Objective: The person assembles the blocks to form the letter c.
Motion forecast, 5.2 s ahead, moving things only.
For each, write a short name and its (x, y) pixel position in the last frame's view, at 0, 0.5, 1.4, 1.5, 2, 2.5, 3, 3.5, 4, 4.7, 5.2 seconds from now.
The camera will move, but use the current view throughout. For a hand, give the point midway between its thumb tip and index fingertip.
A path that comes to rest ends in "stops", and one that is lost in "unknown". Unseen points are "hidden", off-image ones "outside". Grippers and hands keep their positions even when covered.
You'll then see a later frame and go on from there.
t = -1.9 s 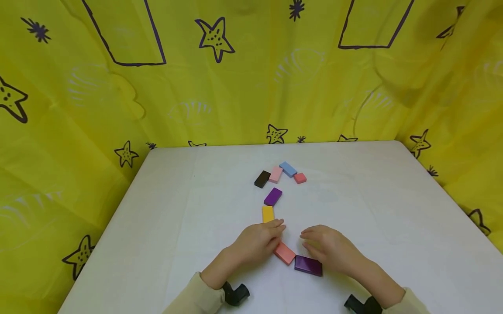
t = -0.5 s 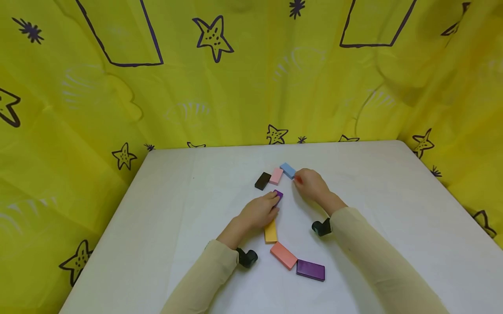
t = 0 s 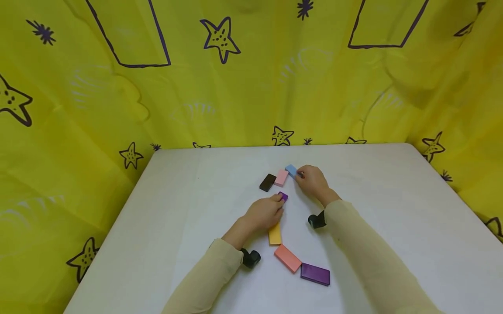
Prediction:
light blue block: (292, 171) (293, 169) (306, 168) (309, 169) (318, 175) (322, 180) (323, 184) (321, 189) (315, 193) (306, 193) (303, 193)
right hand: (301, 175) (301, 174) (315, 172) (317, 173) (326, 179) (332, 185) (333, 189) (332, 196) (325, 199) (316, 198) (313, 197)

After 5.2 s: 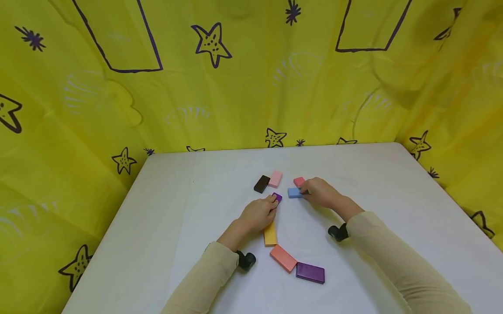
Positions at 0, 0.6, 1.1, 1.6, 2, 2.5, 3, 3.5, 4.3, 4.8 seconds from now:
right hand: (306, 196) (302, 195) (301, 195) (301, 194) (297, 194) (296, 193) (296, 193) (296, 194) (296, 195) (290, 192)

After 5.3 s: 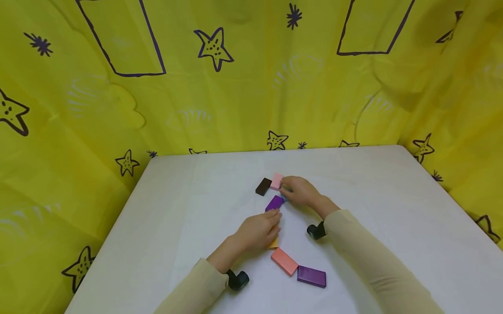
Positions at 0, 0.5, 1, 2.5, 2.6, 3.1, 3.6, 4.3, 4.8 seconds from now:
light pink block: (277, 181) (276, 181) (275, 182) (285, 175) (286, 175) (298, 173) (313, 178) (321, 190) (325, 202)
left hand: (285, 222) (313, 269) (319, 283) (317, 289) unknown
right hand: (284, 188) (281, 189) (277, 188) (288, 179) (290, 179) (302, 176) (319, 181) (327, 193) (333, 206)

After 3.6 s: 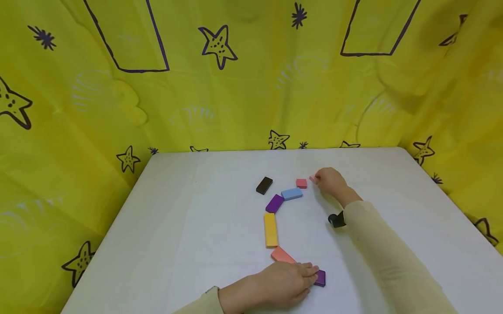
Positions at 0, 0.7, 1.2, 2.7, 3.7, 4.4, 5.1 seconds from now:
light pink block: (314, 178) (322, 190) (326, 202) (336, 243) (337, 259) (337, 268) (337, 273)
right hand: (320, 181) (328, 193) (334, 206) (342, 252) (343, 266) (339, 272) (339, 280)

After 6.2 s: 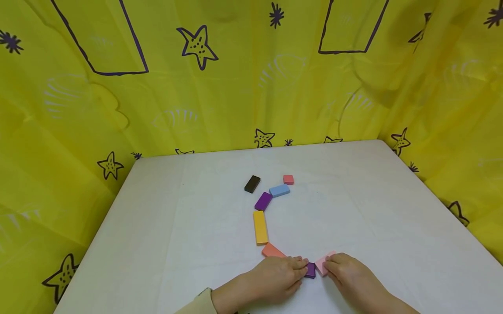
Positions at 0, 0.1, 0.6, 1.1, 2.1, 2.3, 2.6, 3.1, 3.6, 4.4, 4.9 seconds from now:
dark brown block: (252, 184) (252, 184) (252, 184) (252, 184) (252, 184) (252, 184) (252, 184) (252, 184) (251, 183) (253, 177) (263, 172)
left hand: (310, 279) (310, 278) (310, 277) (310, 276) (283, 220) (282, 214) (282, 210) (286, 201) (284, 203) (281, 205) (283, 200)
right hand: (326, 271) (328, 271) (325, 270) (325, 266) (291, 209) (280, 197) (266, 186) (260, 178) (258, 179) (260, 188) (267, 178)

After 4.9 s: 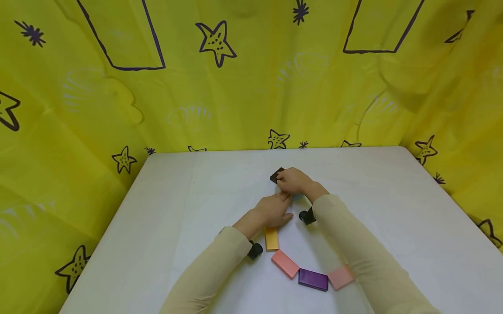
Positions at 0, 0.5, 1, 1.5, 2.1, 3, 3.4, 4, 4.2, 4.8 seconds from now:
dark brown block: (277, 175) (287, 172) (303, 169) (313, 174) (317, 180) (316, 186) (315, 188) (312, 191) stops
right hand: (281, 181) (290, 177) (304, 177) (320, 179) (324, 183) (322, 190) (322, 194) (318, 196) stops

